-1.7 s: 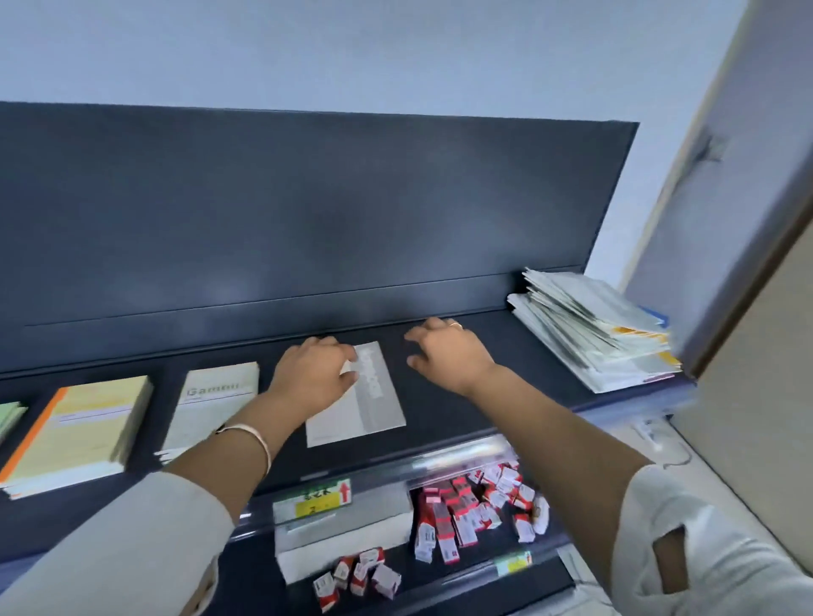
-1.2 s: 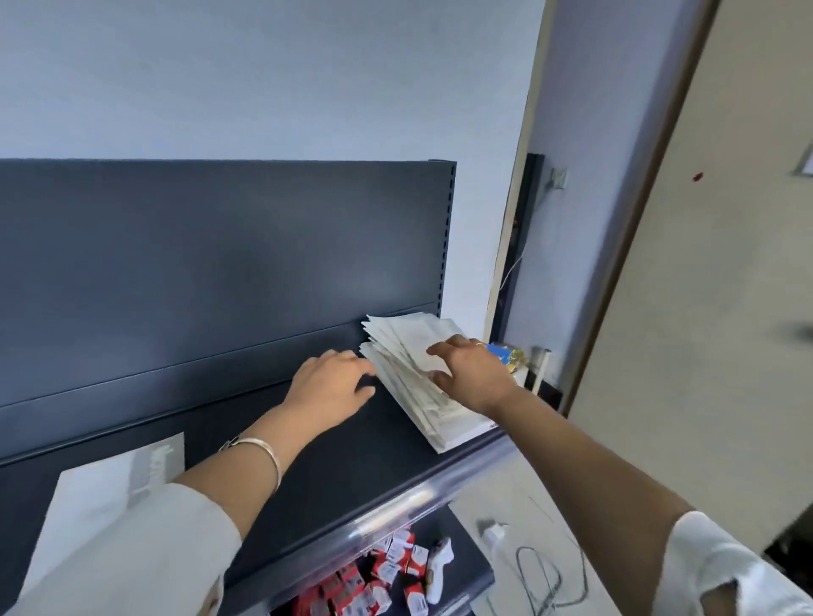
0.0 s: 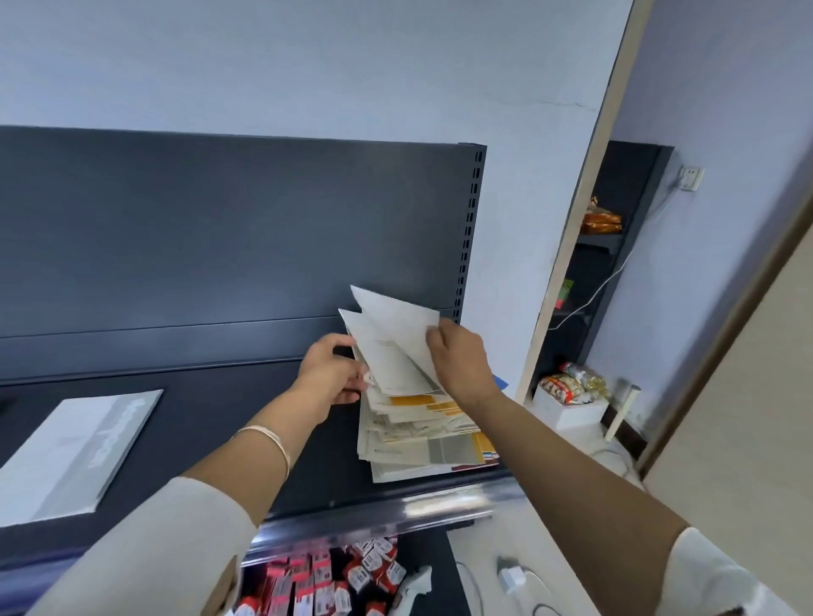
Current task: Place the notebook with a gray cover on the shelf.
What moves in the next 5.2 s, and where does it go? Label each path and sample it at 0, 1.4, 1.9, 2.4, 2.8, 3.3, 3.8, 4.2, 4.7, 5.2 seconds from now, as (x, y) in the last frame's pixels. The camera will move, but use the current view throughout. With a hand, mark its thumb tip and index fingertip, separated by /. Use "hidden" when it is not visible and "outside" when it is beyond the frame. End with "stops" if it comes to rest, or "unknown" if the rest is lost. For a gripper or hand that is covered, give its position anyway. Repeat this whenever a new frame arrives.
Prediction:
bunch of gray-striped notebooks: (399, 337) (365, 332) (321, 309) (340, 327) (340, 313) (156, 356) outside (70, 451) (55, 462) hidden
gray-striped notebook: hidden (415, 363) (415, 363) (421, 351) (427, 310) (225, 325) (33, 338) (38, 388) (16, 407) (22, 445)
left hand: (356, 371)/(358, 343) (336, 335)/(333, 325) (304, 311)/(289, 301) (325, 329)/(313, 322) (325, 318)/(314, 310) (127, 368)/(108, 366) outside (30, 451)/(26, 441) (21, 446)/(31, 440) (10, 446)/(29, 450)
right hand: (433, 323)/(432, 349) (414, 333)/(415, 330) (426, 314)/(419, 325) (431, 366)/(448, 354) (462, 311)/(456, 313) (295, 321)/(285, 321) (178, 336)/(165, 332) (172, 380)/(170, 375) (138, 402)/(139, 396) (117, 447)/(132, 445)

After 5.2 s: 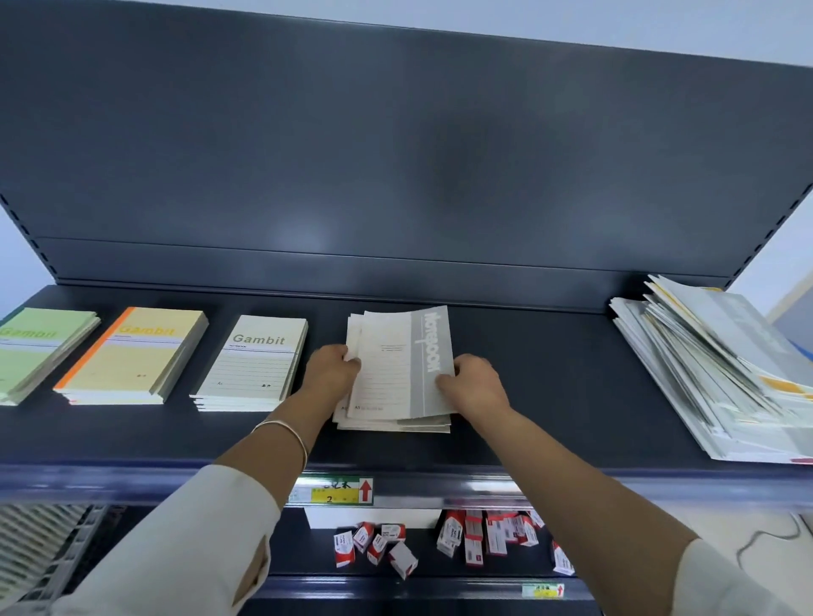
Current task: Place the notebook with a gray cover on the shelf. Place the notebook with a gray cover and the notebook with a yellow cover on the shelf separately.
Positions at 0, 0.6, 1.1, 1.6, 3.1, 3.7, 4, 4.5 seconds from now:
gray-striped notebook: (737, 333) (737, 333) (737, 333) (737, 333) (737, 333) (710, 328) (685, 330) (662, 308)
yellow-striped notebook: hidden hidden hidden hidden hidden hidden (784, 360) (752, 333)
left hand: (351, 357)/(357, 362) (350, 370)/(351, 365) (364, 367)/(357, 344) (382, 429)/(387, 370) (481, 331)/(473, 311) (744, 330)/(713, 310) (699, 319)/(679, 284) (666, 297)/(650, 255)
right hand: (446, 375)/(447, 374) (421, 387)/(437, 373) (427, 351)/(431, 336) (386, 340)/(395, 320) (516, 296)/(514, 275) (755, 343)/(742, 338) (767, 330)/(733, 315) (758, 335)/(765, 325)

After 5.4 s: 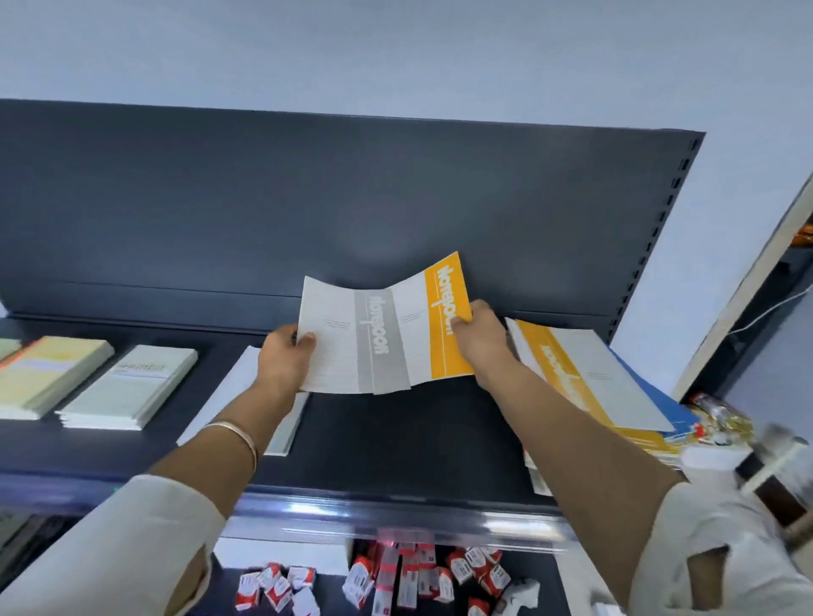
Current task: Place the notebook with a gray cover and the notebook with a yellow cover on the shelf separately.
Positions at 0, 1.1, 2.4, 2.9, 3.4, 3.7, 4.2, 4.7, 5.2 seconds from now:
gray-striped notebook: (354, 339) (261, 397) (248, 400) (246, 406) (225, 406) (217, 406) (216, 398) stops
yellow-striped notebook: (432, 323) (369, 411) (378, 404) stops
stack of gray Gambit notebooks: (130, 385) (130, 385) (130, 385) (130, 385) (130, 385) (130, 385) (130, 385) (124, 386) (108, 385)
left hand: (307, 333)/(312, 334) (215, 390)/(222, 371) (240, 416)/(240, 373) (214, 459)/(236, 398) (191, 464)/(215, 400) (191, 437)/(206, 391) (128, 406)/(129, 369) (98, 390)/(100, 381) (86, 392)/(91, 386)
right hand: (460, 312)/(459, 314) (343, 397)/(351, 380) (284, 380)/(296, 359) (260, 380)/(288, 354) (237, 381)/(268, 352) (238, 374)/(263, 347) (155, 367)/(178, 348) (130, 384)/(151, 376) (118, 386)/(139, 377)

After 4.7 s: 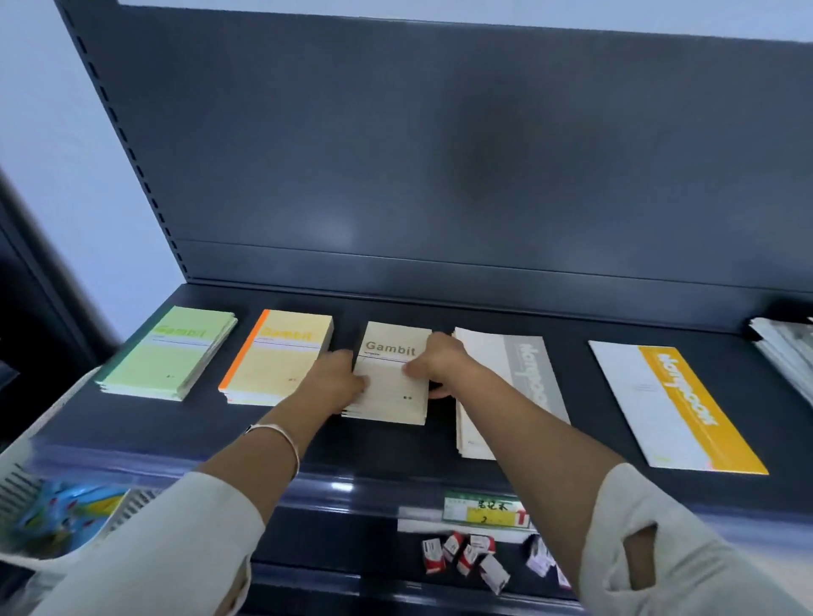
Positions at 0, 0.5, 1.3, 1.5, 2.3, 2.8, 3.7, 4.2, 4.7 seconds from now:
stack of gray Gambit notebooks: (391, 371) (373, 370) (373, 365) (373, 365) (373, 365) (373, 365) (378, 373) (358, 354) (358, 354)
left hand: (365, 374)/(351, 362) (350, 375)/(343, 367) (263, 354)/(255, 342) (256, 351)/(250, 338) (240, 352)/(237, 336) (327, 351)/(330, 318) (334, 412)/(364, 360) (441, 393)/(445, 364) (656, 451)/(645, 409)
right hand: (406, 371)/(412, 359) (388, 371)/(397, 360) (287, 339)/(303, 333) (286, 340)/(297, 332) (280, 334)/(294, 330) (388, 335)/(406, 316) (374, 353)/(402, 326) (489, 353)/(491, 329) (701, 439)/(700, 405)

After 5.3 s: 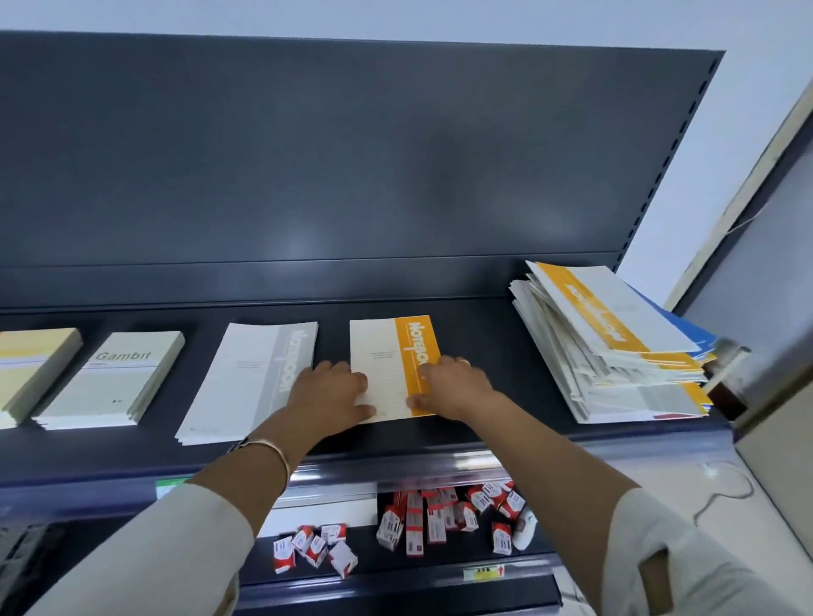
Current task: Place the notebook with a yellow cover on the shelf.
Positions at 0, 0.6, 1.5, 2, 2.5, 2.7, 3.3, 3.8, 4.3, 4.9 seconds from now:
yellow-striped notebook: (396, 366) (415, 360) stops
yellow-striped notebook: (610, 307) (610, 307) (558, 310) (556, 288) (572, 281) (575, 278) (600, 291) (603, 246) (564, 283) (557, 276)
yellow-striped notebook: hidden hidden (632, 318) (627, 314) (658, 267) (666, 263) hidden hidden hidden hidden
yellow-striped notebook: hidden hidden hidden hidden outside outside outside outside (715, 315) (767, 248)
left hand: (375, 402)/(365, 377) (533, 316)/(535, 297) (521, 300)/(513, 285) (517, 282)/(507, 273) (531, 268)/(532, 273) (533, 261)/(537, 265) (558, 260)/(558, 253) (625, 263)/(606, 253) (525, 278)/(528, 273) (523, 270)/(519, 262)
right hand: (409, 398)/(424, 376) (578, 310)/(584, 278) (625, 326)/(622, 325) (643, 323)/(655, 310) (703, 268)/(694, 275) (719, 266)/(708, 279) (681, 245)/(672, 253) (649, 275)/(656, 264) (630, 334)/(652, 318) (718, 261)/(716, 260)

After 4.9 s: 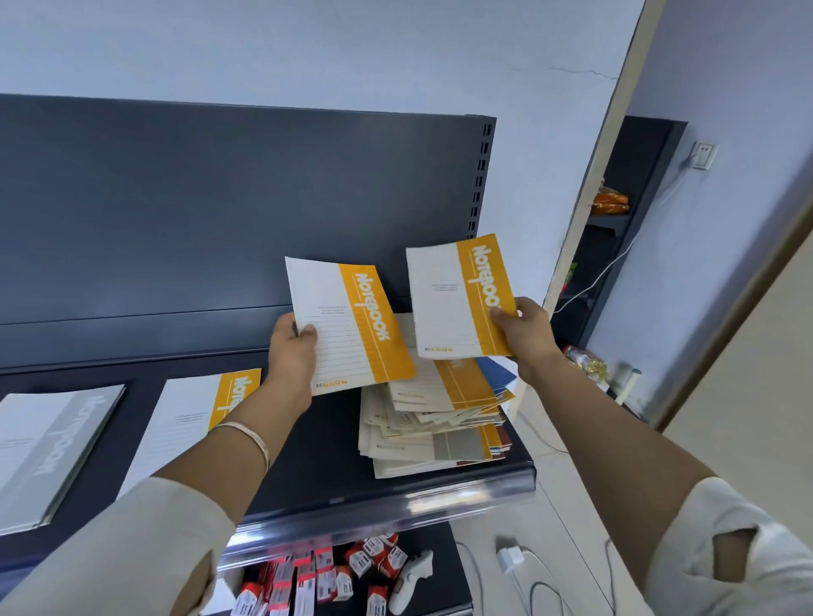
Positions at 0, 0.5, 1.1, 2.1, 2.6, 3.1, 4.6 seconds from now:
yellow-striped notebook: (193, 422) (193, 422) (193, 422) (219, 431) (225, 432) (168, 402) (177, 456)
yellow-striped notebook: (348, 325) (250, 307) hidden hidden hidden hidden hidden
yellow-striped notebook: (460, 298) (289, 321) (159, 359) (217, 355) (221, 369) (184, 422) (200, 406)
left hand: (307, 322)/(310, 313) (275, 328)/(273, 319) (136, 419)/(141, 405) (169, 461)/(226, 438) (208, 437)/(207, 413) (193, 423)/(196, 416) (200, 406)/(193, 420)
right hand: (494, 303)/(496, 302) (363, 316)/(365, 305) (286, 346)/(281, 340) (323, 341)/(319, 335) (317, 349)/(313, 346) (284, 398)/(281, 395) (295, 406)/(296, 402)

